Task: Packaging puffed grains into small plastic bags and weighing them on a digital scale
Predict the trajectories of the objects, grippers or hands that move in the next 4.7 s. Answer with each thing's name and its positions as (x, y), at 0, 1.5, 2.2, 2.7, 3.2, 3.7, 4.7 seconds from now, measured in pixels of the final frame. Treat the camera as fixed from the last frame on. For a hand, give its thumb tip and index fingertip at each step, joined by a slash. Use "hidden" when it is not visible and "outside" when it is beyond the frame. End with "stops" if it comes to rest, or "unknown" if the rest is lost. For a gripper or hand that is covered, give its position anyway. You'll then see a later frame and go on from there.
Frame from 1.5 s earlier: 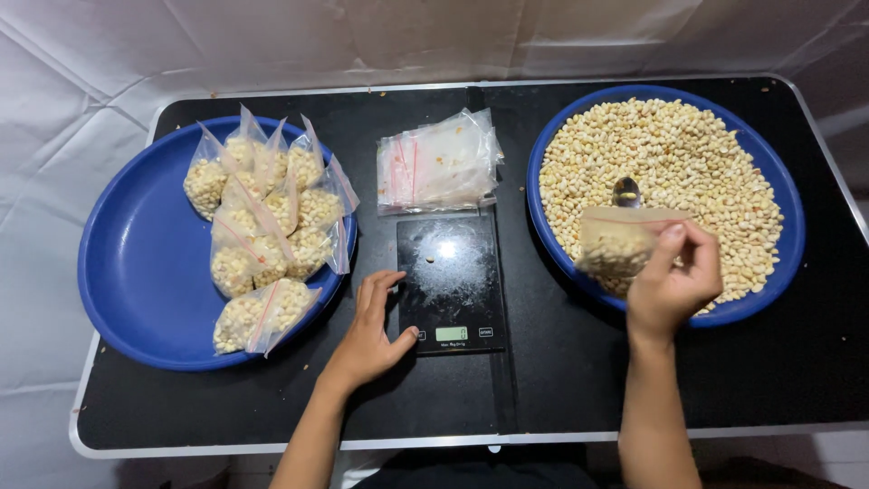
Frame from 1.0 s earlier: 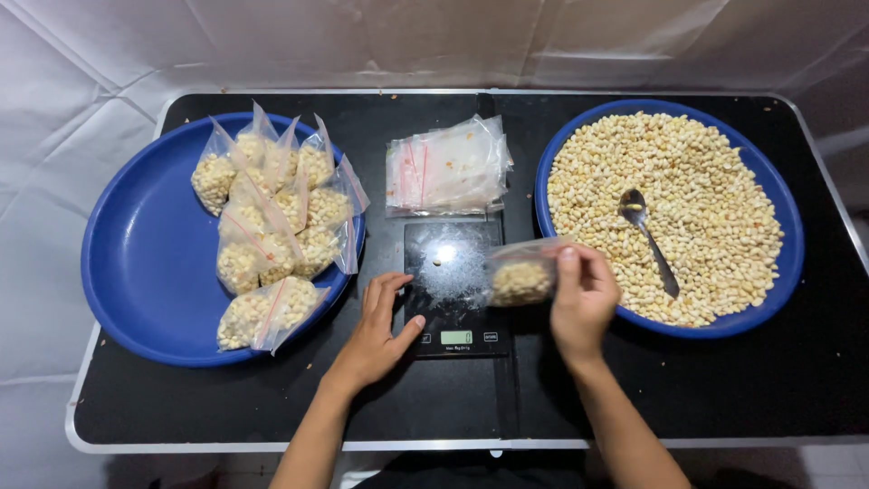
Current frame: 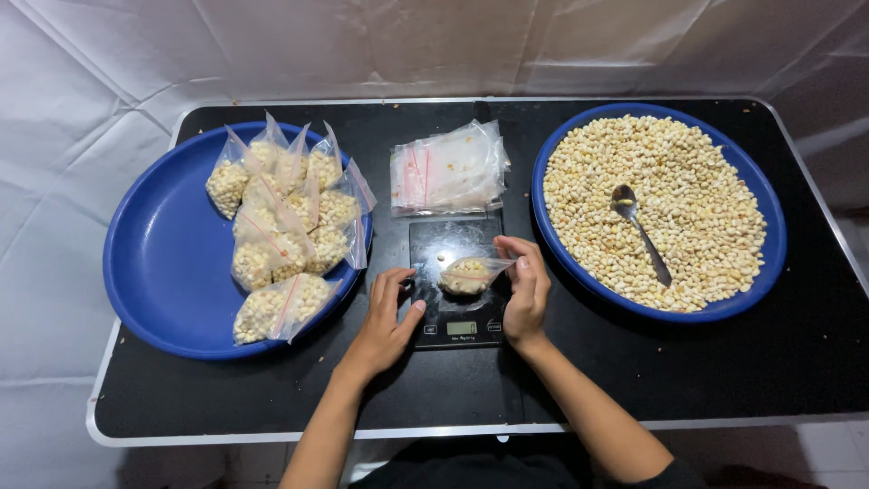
clear zip bag of puffed grains: (468, 276) (463, 280) (447, 214) (407, 156) (417, 144) (498, 176) (507, 172)
single puffed grain: (441, 258) (441, 258) (441, 258) (441, 258) (471, 216) (519, 150) hidden
left hand: (422, 304)/(415, 273) (431, 304)/(429, 281) (506, 224)/(404, 163) (453, 151)/(386, 95) (457, 152)/(405, 100) (518, 209)/(494, 144) (540, 189)/(501, 141)
right hand: (524, 257)/(500, 239) (494, 280)/(491, 270) (461, 207)/(460, 210) (460, 204)/(454, 196) (440, 259)/(441, 254) (528, 157)/(523, 146) (627, 232)/(633, 231)

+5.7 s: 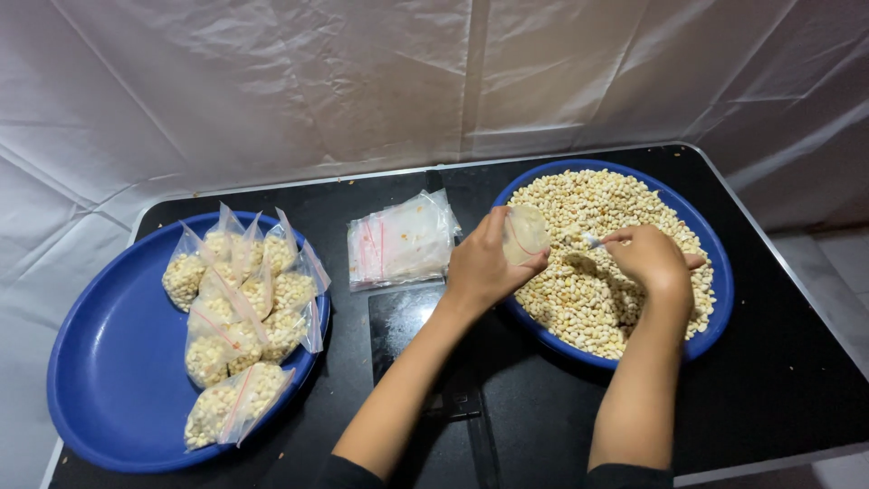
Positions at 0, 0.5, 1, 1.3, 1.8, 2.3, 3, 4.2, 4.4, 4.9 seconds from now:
clear zip bag of puffed grains: (524, 235) (562, 241) (547, 224) (562, 224) (581, 218) (573, 224) (605, 213) (468, 284) (422, 307) (411, 318)
metal spoon: (606, 244) (623, 233) (602, 218) (614, 215) (640, 210) (617, 283) stops
left hand: (548, 257)/(511, 214) (582, 266)/(547, 226) (570, 239)/(524, 193) (586, 240)/(536, 175) (607, 235)/(553, 185) (601, 240)/(543, 195) (579, 286)/(547, 225) (424, 264)/(432, 257) (391, 288)/(397, 287) (383, 312)/(388, 308)
right hand: (605, 243)/(596, 245) (631, 237)/(620, 232) (607, 222)/(598, 215) (629, 227)/(614, 210) (650, 219)/(645, 210) (627, 242)/(632, 237) (631, 199)/(627, 198) (501, 259)/(493, 257) (453, 291)/(449, 294) (446, 293)/(439, 302)

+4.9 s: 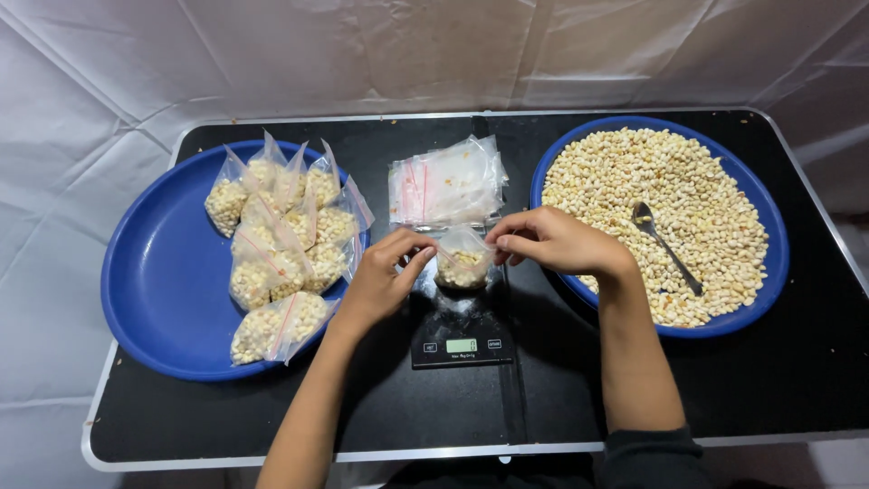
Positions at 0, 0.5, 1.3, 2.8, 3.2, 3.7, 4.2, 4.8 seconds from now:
clear zip bag of puffed grains: (462, 259) (463, 259) (462, 259) (595, 180) (606, 164) (604, 159) (600, 166) (601, 170)
left hand: (435, 251)/(439, 247) (434, 252)/(439, 242) (433, 249)/(437, 241) (597, 207)/(588, 194) (615, 189)/(591, 180) (614, 180)/(584, 166) (612, 189)/(588, 170) (612, 194)/(586, 169)
right hand: (500, 238)/(489, 247) (510, 244)/(494, 243) (498, 250)/(492, 243) (581, 187)/(585, 174) (598, 156)/(591, 158) (629, 154)/(603, 147) (630, 155)/(604, 147) (633, 166)/(607, 154)

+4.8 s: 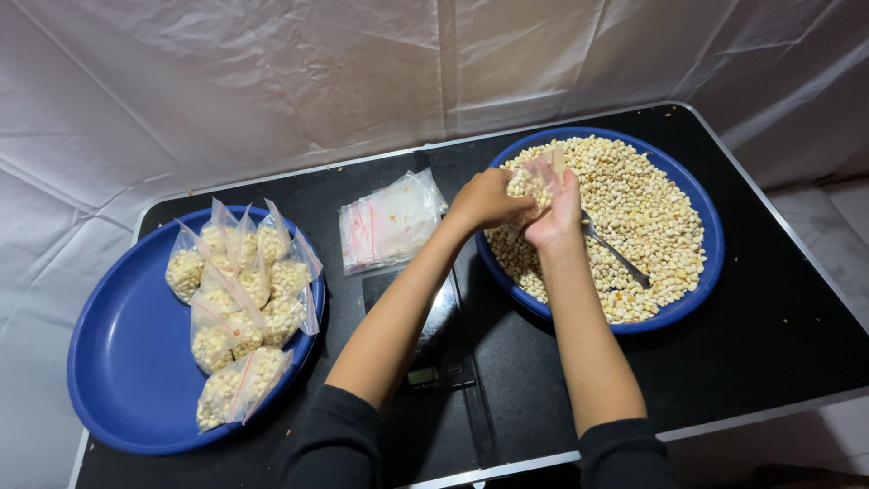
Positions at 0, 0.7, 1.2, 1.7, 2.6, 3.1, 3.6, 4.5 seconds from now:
clear zip bag of puffed grains: (532, 181) (528, 179) (522, 180) (450, 209) (406, 284) (414, 306) stops
left hand: (538, 203)/(516, 182) (532, 203)/(509, 183) (525, 203)/(511, 190) (459, 231)/(452, 202) (416, 320)/(403, 277) (425, 341)/(408, 300) (428, 343)/(409, 291) (420, 331)/(404, 291)
right hand: (566, 172)/(539, 164) (553, 162)/(531, 166) (547, 149)/(520, 156) (462, 194)/(466, 198) (436, 248)/(420, 248) (439, 281)/(424, 279) (442, 294)/(432, 265) (442, 291)/(432, 270)

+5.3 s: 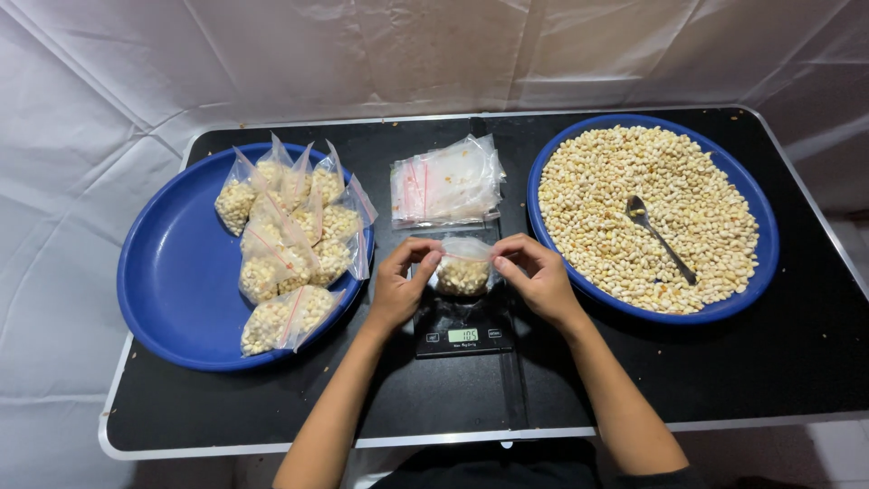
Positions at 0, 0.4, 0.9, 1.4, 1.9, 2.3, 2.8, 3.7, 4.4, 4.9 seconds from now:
clear zip bag of puffed grains: (463, 269) (464, 272) (465, 276) (465, 279) stops
left hand: (438, 252)/(440, 244) (440, 259)/(440, 250) (442, 261)/(441, 260) (453, 270)/(449, 265) (456, 277)/(452, 263) (455, 274)/(453, 274) (463, 283)/(462, 277) (461, 278)/(458, 273) (451, 275)/(453, 276) (440, 269)/(440, 261)
right hand: (496, 261)/(492, 255) (499, 258)/(496, 253) (497, 258)/(497, 259) (484, 269)/(484, 259) (481, 269)/(481, 268) (475, 281)/(476, 270) (468, 282)/(468, 279) (482, 278)/(479, 276) (498, 276)/(492, 275) (500, 269)/(494, 269)

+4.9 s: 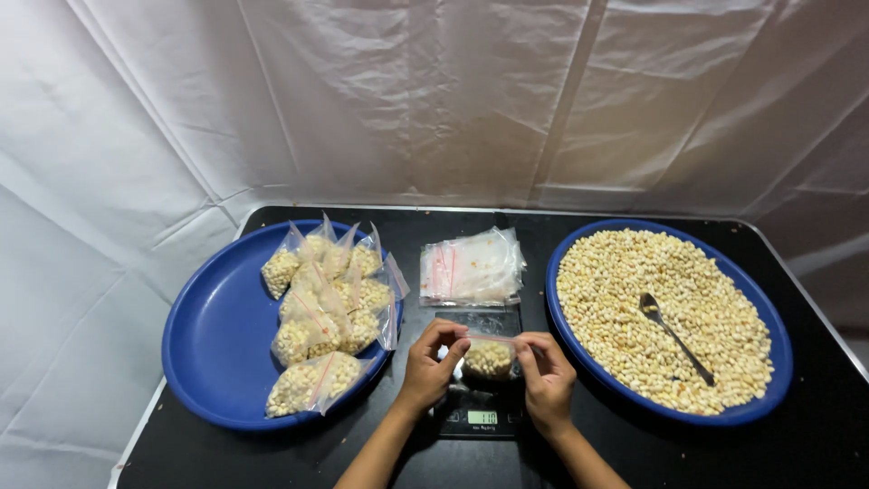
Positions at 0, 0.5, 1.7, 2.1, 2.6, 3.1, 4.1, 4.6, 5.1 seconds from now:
clear zip bag of puffed grains: (489, 357) (499, 347) (266, 285) (267, 287) stops
empty clear zip bag: hidden hidden hidden hidden (476, 268) (473, 260) (484, 253) (502, 229) (489, 220)
left hand: (467, 341)/(466, 333) (515, 389)/(458, 312) (281, 306)/(258, 273) (280, 312)/(247, 275) (334, 295)/(318, 267) (462, 286)/(448, 269) (448, 255)/(453, 253) (471, 232)/(467, 229) (509, 245)/(499, 242)
right hand: (523, 345)/(516, 345) (537, 341)/(534, 341) (554, 330)/(556, 315) (568, 316)/(569, 307) (574, 314)/(572, 303) (527, 318)/(524, 308) (515, 251)/(519, 242) (532, 232)/(555, 210) (506, 237)/(507, 227)

